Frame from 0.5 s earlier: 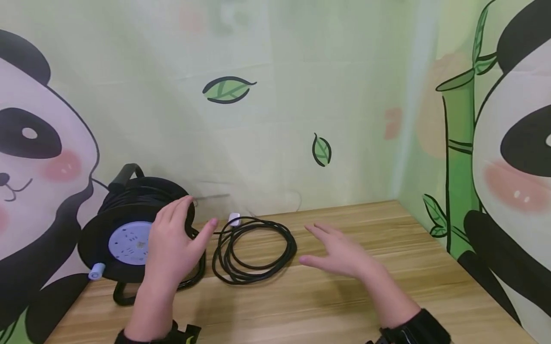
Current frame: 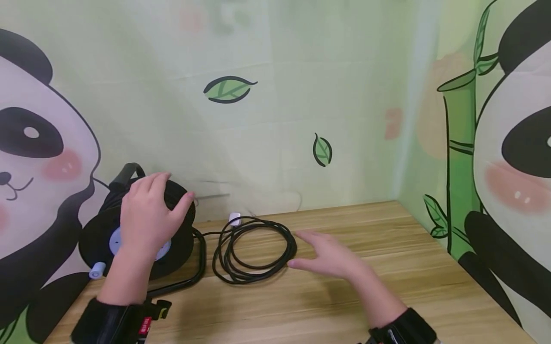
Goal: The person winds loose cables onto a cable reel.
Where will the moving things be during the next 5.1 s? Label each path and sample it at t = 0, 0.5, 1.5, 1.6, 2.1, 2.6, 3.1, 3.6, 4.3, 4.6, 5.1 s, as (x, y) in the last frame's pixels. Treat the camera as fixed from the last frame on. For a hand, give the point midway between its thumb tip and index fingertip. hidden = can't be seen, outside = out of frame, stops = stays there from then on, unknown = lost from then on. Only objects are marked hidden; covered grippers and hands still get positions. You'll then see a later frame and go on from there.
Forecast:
black cable reel: (121, 235) (121, 235) (145, 233) (145, 232) (140, 247) (137, 256) (139, 256) (131, 257) stops
loose black cable with white plug: (255, 250) (255, 250) (255, 250) (255, 250) (255, 250) (255, 250) (255, 250) (255, 250) (259, 255) (264, 253) (280, 252)
left hand: (185, 184) (157, 168) (139, 183) (140, 183) (138, 192) (134, 195) stops
right hand: (287, 240) (276, 242) (270, 243) (270, 243) (271, 243) (269, 246) (253, 257) (237, 270) (245, 277) (254, 273) (276, 272)

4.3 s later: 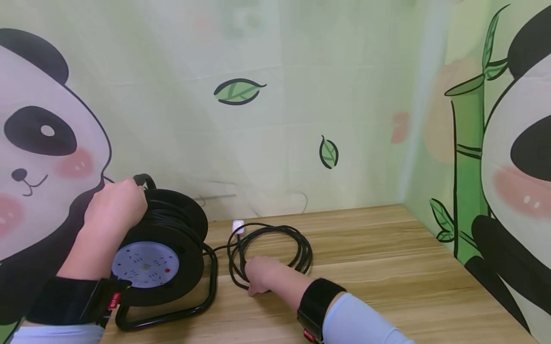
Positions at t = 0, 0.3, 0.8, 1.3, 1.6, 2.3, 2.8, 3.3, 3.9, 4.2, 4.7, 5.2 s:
loose black cable with white plug: (269, 253) (274, 251) (289, 250) (307, 247) (320, 246) (353, 246) (370, 247) (376, 248) (377, 253) stops
left hand: (145, 193) (146, 193) (146, 194) (146, 194) (146, 193) (146, 193) (145, 193) (146, 193) (147, 178) (158, 181) (180, 208) (188, 249)
right hand: (251, 277) (259, 273) (281, 273) (314, 266) (332, 262) (365, 260) (381, 262) (385, 263) (350, 232) (323, 215) (273, 225) (240, 253)

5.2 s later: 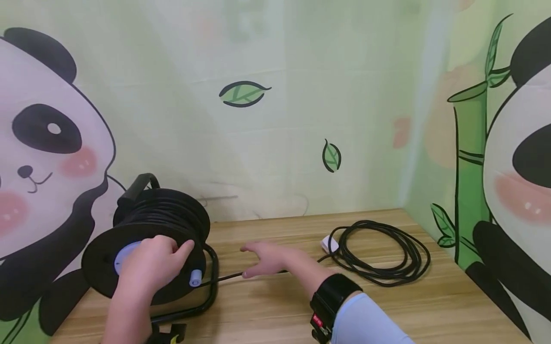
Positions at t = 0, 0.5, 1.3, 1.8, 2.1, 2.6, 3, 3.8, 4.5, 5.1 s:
black cable reel: (150, 235) (149, 241) (149, 245) stops
loose black cable with white plug: (379, 252) (377, 252) (376, 254) (375, 255) (376, 255) (380, 247) (382, 246) (373, 250) (371, 255) (368, 257)
left hand: (191, 248) (199, 266) (199, 274) (200, 273) (200, 273) (200, 273) (199, 275) (185, 290) (155, 296) (130, 293)
right hand: (242, 254) (226, 270) (232, 260) (230, 248) (247, 236) (302, 220) (304, 220) (278, 226) (257, 234) (241, 244)

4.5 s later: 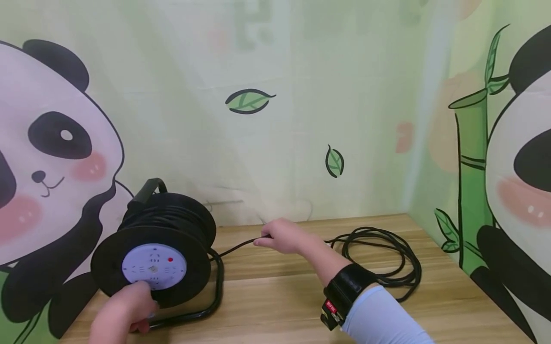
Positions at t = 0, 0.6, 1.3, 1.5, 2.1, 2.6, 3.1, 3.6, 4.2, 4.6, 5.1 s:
loose black cable with white plug: (375, 258) (372, 261) (363, 265) (358, 266) (358, 264) (363, 258) (351, 255) (355, 255) (356, 259) (352, 258) (359, 257)
left hand: (161, 300) (137, 297) (115, 283) (117, 278) (115, 278) (115, 278) (114, 278) (114, 277) (113, 269) (115, 257) (122, 246)
right hand: (261, 238) (246, 248) (229, 251) (226, 254) (238, 248) (274, 234) (310, 214) (322, 216) (319, 222) (309, 228) (299, 233)

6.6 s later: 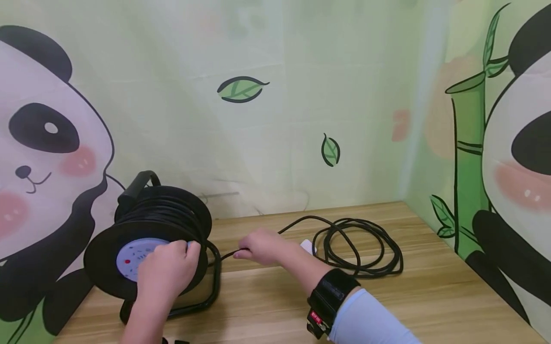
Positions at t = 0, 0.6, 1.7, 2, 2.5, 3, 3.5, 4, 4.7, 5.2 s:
left hand: (193, 246) (202, 256) (202, 257) (202, 260) (202, 260) (202, 261) (203, 264) (196, 277) (184, 287) (168, 294)
right hand: (243, 249) (230, 259) (267, 234) (290, 219) (321, 205) (333, 199) (328, 201) (312, 205) (295, 214) (283, 220)

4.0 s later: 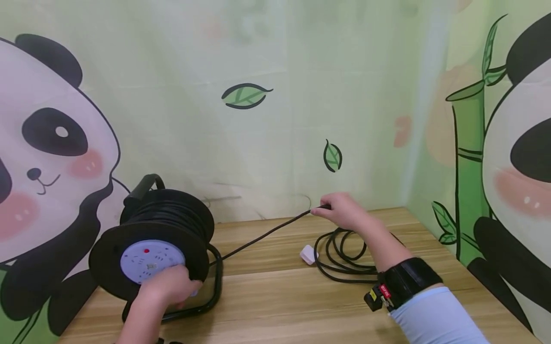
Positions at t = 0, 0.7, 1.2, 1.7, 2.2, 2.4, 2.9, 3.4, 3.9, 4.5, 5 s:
loose black cable with white plug: (349, 252) (347, 254) (359, 251) (361, 251) (360, 251) (356, 252) (343, 256) (342, 257) (343, 255) (334, 256) (336, 256)
left hand: (198, 280) (186, 290) (169, 296) (148, 296) (134, 292) (127, 288) (113, 271) (115, 269) stops
right hand: (314, 210) (297, 218) (285, 225) (270, 231) (260, 237) (254, 240) (234, 247) (232, 251) (260, 235) (313, 216) (322, 216)

